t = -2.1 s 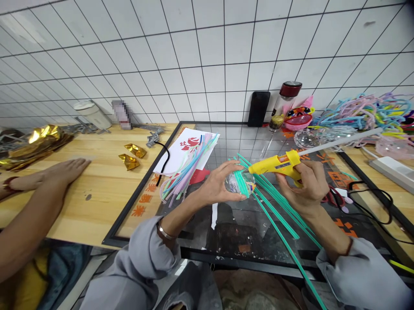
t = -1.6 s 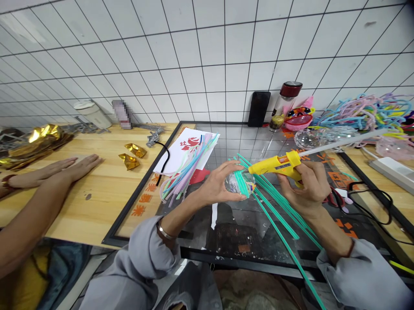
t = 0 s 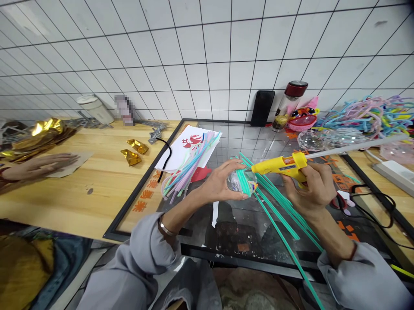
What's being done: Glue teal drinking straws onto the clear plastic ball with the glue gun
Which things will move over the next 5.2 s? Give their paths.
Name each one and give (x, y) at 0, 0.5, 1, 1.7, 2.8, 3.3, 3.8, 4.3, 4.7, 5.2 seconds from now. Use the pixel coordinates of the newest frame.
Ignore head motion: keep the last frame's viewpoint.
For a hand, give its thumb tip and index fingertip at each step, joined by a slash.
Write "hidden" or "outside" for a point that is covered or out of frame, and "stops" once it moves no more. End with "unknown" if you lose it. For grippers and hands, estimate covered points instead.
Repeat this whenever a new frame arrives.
yellow hot glue gun: (286, 164) (285, 165) (285, 165) (285, 165) (286, 164) (292, 156) (290, 160) stops
right hand: (281, 172)/(293, 168) (281, 173)/(292, 169) (282, 172)/(293, 167) (284, 173)/(293, 169) (282, 174)/(293, 170) (286, 165)/(296, 162) (284, 163)/(294, 164) (270, 167)/(265, 164) (263, 171)/(253, 168) (264, 175)/(262, 176)

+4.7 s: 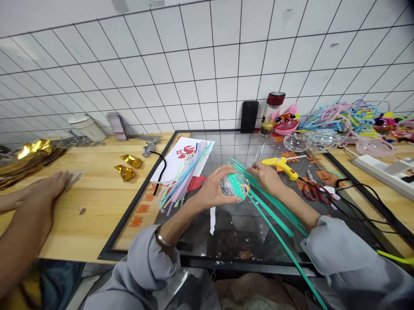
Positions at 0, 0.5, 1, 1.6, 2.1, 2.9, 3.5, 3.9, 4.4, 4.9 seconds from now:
long teal straw: hidden (278, 201) (282, 200) (315, 173) (280, 226) (280, 226) (278, 226) (272, 228) (271, 230) (264, 233)
right hand: (256, 174)/(246, 172) (257, 178)/(255, 179) (257, 176)/(258, 179) (272, 160)/(274, 158) (271, 224)/(257, 214) (268, 220)/(262, 219) (263, 217)/(260, 218) (250, 199)/(242, 196) (245, 196)/(239, 192) (248, 195)/(240, 191)

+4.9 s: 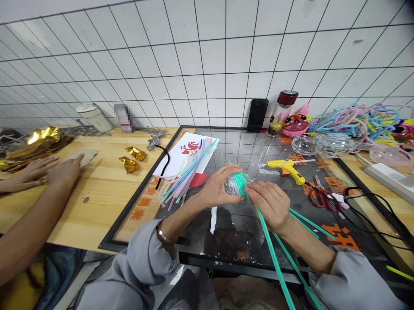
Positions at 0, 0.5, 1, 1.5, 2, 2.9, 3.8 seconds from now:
long teal straw: (268, 238) (268, 236) (279, 235) (267, 236) (267, 236) (267, 238) (271, 239)
left hand: (244, 201)/(244, 173) (244, 200)/(245, 173) (245, 203)/(245, 173) (245, 202)/(245, 173) (244, 201)/(244, 173) (244, 201)/(244, 177) (244, 218)/(245, 176)

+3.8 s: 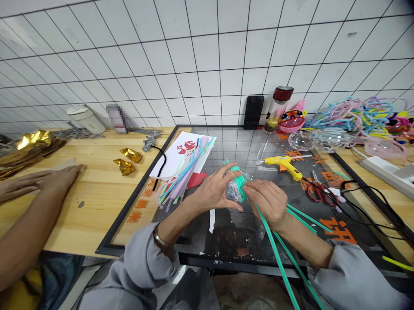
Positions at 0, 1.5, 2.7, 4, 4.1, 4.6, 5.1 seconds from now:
long teal straw: (270, 236) (265, 233) (253, 237) (276, 235) (275, 235) (259, 235) (251, 236)
left hand: (243, 216)/(242, 174) (235, 205)/(241, 172) (243, 210)/(245, 176) (242, 212)/(246, 177) (242, 212)/(246, 178) (242, 209)/(244, 177) (240, 203)/(241, 172)
right hand: (249, 194)/(241, 191) (240, 199)/(241, 177) (244, 196)/(239, 186) (251, 194)/(242, 188) (251, 194)/(242, 188) (248, 191)/(242, 185) (241, 211)/(242, 207)

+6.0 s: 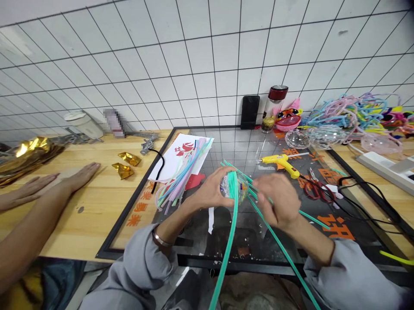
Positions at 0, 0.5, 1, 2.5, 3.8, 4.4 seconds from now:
yellow hot glue gun: (279, 162) (276, 160) (283, 151) (263, 165) (260, 166) (260, 167)
right hand: (259, 193)/(250, 188) (275, 164)/(287, 164) (282, 159)/(292, 152) (262, 172)/(269, 170) (260, 174)/(270, 180) (260, 175)/(269, 179)

